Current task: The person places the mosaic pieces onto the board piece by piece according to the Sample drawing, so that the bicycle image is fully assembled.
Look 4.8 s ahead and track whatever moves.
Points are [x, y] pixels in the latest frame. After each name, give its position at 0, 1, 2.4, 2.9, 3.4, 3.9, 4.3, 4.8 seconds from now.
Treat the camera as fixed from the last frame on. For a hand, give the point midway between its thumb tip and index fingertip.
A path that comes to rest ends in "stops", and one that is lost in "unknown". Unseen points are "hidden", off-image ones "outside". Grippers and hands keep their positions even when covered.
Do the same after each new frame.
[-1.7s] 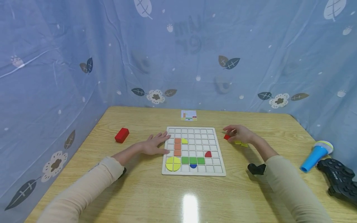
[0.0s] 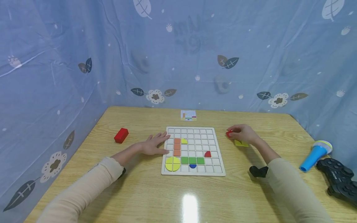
red square mosaic piece: [229, 133] [217, 150] [214, 153] stops
yellow quarter-circle mosaic piece: [244, 144] [244, 144] [244, 144] [244, 144] [244, 144] [244, 144] [244, 142] [237, 146]
right hand: [230, 134] [219, 150] [223, 148] [241, 145] [249, 141] [244, 142] [243, 142] [238, 145]

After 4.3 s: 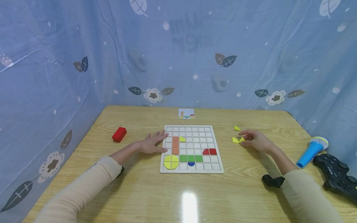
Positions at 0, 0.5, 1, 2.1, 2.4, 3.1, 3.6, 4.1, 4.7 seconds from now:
yellow quarter-circle mosaic piece: [242, 140] [235, 144] [223, 152] [215, 158] stops
right hand: [241, 140] [236, 143] [225, 152] [216, 157] [216, 156] [235, 146] [241, 138] [234, 139] [234, 139]

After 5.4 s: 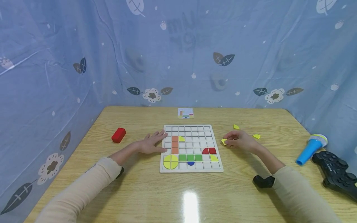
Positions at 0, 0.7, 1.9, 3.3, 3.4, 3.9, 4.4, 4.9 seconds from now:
yellow quarter-circle mosaic piece: [224, 142] [212, 149] [207, 157] stops
right hand: [226, 142] [216, 148] [205, 152] [243, 126] [247, 124] [259, 121] [256, 128] [254, 136]

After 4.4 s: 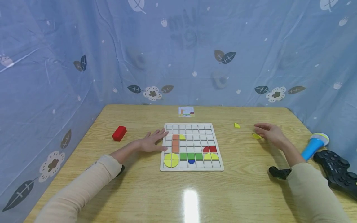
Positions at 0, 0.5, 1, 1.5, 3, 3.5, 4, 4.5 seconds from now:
yellow quarter-circle mosaic piece: [257, 136] [255, 137] [255, 138] [252, 136] [219, 161] [217, 163] stops
right hand: [257, 126] [255, 134] [255, 136] [254, 135] [221, 159] [219, 161] [217, 161] [223, 158]

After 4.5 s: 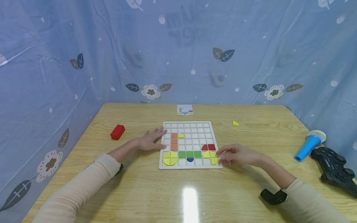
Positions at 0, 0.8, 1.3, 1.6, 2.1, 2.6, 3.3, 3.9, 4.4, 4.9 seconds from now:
yellow quarter-circle mosaic piece: [235, 123] [235, 123] [235, 123] [235, 123] [234, 122] [236, 122] [225, 135] [214, 148] [208, 159] [208, 161]
right hand: [221, 156] [245, 127] [241, 122] [237, 121] [234, 121] [235, 124] [226, 135] [216, 149] [210, 160] [208, 160]

